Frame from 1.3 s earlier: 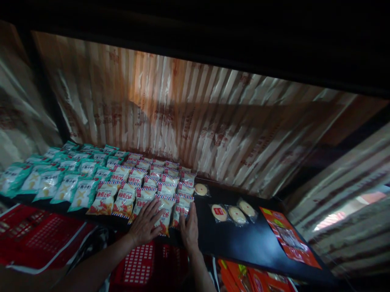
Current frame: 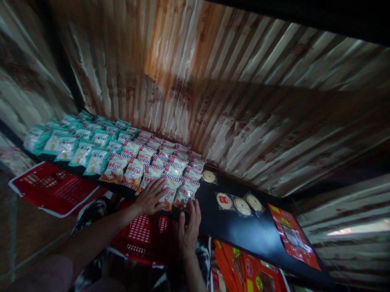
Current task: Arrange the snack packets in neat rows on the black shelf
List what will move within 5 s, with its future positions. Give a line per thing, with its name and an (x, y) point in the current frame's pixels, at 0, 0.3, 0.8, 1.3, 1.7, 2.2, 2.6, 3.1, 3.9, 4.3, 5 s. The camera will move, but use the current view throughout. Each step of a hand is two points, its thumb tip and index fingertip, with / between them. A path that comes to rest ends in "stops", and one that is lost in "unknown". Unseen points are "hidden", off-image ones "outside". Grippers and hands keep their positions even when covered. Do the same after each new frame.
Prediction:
left hand: (163, 204)/(170, 190) (164, 203)/(171, 190) (164, 202)/(171, 190) (163, 202)/(171, 190) (162, 201)/(171, 190) (164, 201)/(173, 192) (178, 210)/(190, 202) (216, 222)/(222, 212) (213, 220)/(215, 210) (214, 221)/(215, 210) (219, 222)/(219, 211)
right hand: (184, 214)/(192, 202) (185, 207)/(192, 196) (186, 196)/(193, 187) (185, 198)/(192, 188) (185, 198)/(191, 189) (186, 200)/(193, 190) (200, 204)/(206, 193) (222, 213)/(223, 202) stops

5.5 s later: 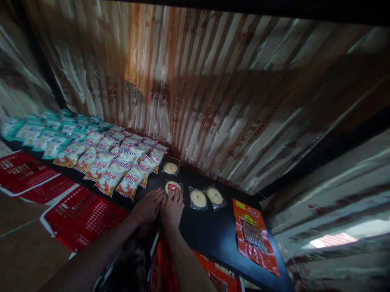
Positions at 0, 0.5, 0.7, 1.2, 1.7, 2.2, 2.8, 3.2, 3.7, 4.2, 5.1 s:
round wrapped rice cracker with red label: (171, 168) (171, 168) (171, 168) (171, 168) (171, 168) (171, 168) (171, 168) (171, 168) (171, 168) (171, 168) (184, 201)
round wrapped rice cracker with red label: (173, 189) (173, 189) (172, 190) (172, 190) (171, 191) (172, 190) (174, 195) (194, 204) (201, 215) (203, 220) (202, 219)
round wrapped plain rice cracker: (198, 198) (198, 198) (198, 198) (198, 198) (198, 198) (198, 198) (198, 198) (212, 201) (220, 210) stops
left hand: (160, 205)/(166, 196) (160, 205)/(166, 195) (160, 205)/(166, 196) (160, 205)/(166, 196) (158, 205)/(164, 196) (159, 205)/(165, 196) (159, 205)/(165, 196) (159, 205)/(165, 196) (159, 205)/(165, 196) (169, 190)/(170, 180) (185, 222)/(189, 208)
right hand: (167, 198)/(171, 187) (167, 198)/(170, 188) (168, 199)/(170, 188) (168, 199)/(170, 188) (168, 198)/(170, 188) (167, 199)/(170, 188) (169, 206)/(173, 193) (190, 215)/(191, 204) (199, 229)/(199, 215) (199, 233)/(202, 219) (197, 234)/(201, 219)

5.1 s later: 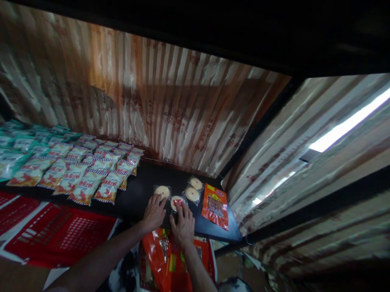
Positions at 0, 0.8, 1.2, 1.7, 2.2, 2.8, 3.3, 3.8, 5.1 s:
round wrapped rice cracker with red label: (162, 193) (167, 209) (169, 214) (170, 217) (171, 220) (174, 222) (167, 207) (163, 211) (172, 224)
round wrapped rice cracker with red label: (177, 204) (185, 209) (187, 212) (189, 211) (195, 211) stops
left hand: (164, 210)/(167, 198) (165, 227)/(171, 213) (166, 230)/(172, 215) (166, 227)/(172, 219) (168, 230)/(173, 224) (172, 230)/(175, 223) (163, 208)/(165, 206) (163, 208)/(162, 211) (166, 219)/(165, 220)
right hand: (174, 216)/(177, 204) (184, 221)/(187, 208) (182, 226)/(184, 212) (182, 224)/(184, 212) (189, 224)/(190, 212) (191, 225)/(191, 212) (191, 226)/(192, 213) (181, 217)/(182, 206) (178, 223)/(176, 217)

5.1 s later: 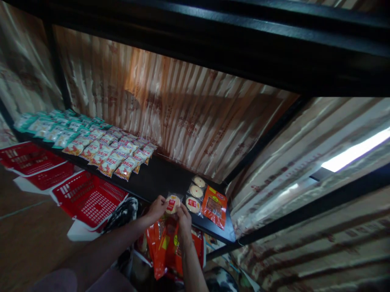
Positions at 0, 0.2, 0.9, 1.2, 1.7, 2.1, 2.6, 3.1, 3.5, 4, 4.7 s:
round wrapped rice cracker with red label: (172, 204) (175, 206) (176, 192) (173, 187) (168, 174) (166, 169) (162, 162) (163, 163) (161, 161) (161, 158) (159, 157)
left hand: (168, 202)/(167, 203) (170, 206)/(170, 206) (173, 195)/(175, 200) (172, 186)/(173, 189) (167, 172)/(170, 176) (166, 167)/(167, 170) (160, 163)/(161, 164) (158, 165)/(159, 163) (157, 163)/(160, 161) stops
right hand: (177, 205)/(177, 202) (180, 209)/(179, 205) (177, 196)/(178, 192) (174, 190)/(175, 187) (167, 177)/(170, 174) (164, 171)/(167, 168) (160, 163)/(161, 161) (164, 164)/(164, 163) (163, 164)/(163, 163) (164, 161)/(164, 160) (163, 159)/(163, 158)

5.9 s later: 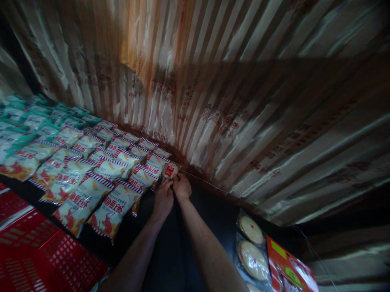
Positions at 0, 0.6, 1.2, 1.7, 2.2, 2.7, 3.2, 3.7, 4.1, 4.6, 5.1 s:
left hand: (168, 190)/(175, 181) (167, 190)/(173, 180) (167, 190)/(173, 182) (173, 196)/(180, 190) (188, 222)/(196, 217) outside outside outside outside unknown
right hand: (176, 176)/(176, 175) (176, 178)/(176, 176) (177, 179)/(178, 175) (181, 190)/(178, 185) (195, 219)/(191, 211) outside outside outside outside outside outside

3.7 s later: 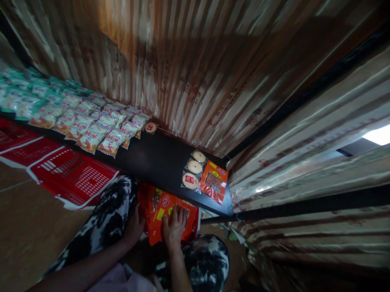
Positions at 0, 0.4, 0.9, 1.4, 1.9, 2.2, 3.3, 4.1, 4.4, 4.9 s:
orange spicy snack packets: (160, 215) (162, 214) (172, 213) (173, 214) (173, 215) (177, 216) stops
round wrapped rice cracker with red label: hidden hidden hidden (147, 224) (145, 221) (142, 219) (151, 220) (153, 214) (154, 211) (154, 210)
left hand: (140, 215)/(140, 202) (149, 211)/(149, 195) unknown
right hand: (166, 216)/(174, 207) (165, 214)/(174, 207) (160, 216)/(173, 206) (157, 216)/(171, 205) (154, 216)/(158, 202) (147, 222)/(145, 209) (159, 213)/(159, 208) (164, 211)/(159, 206) (158, 215)/(156, 207) (158, 214)/(156, 210)

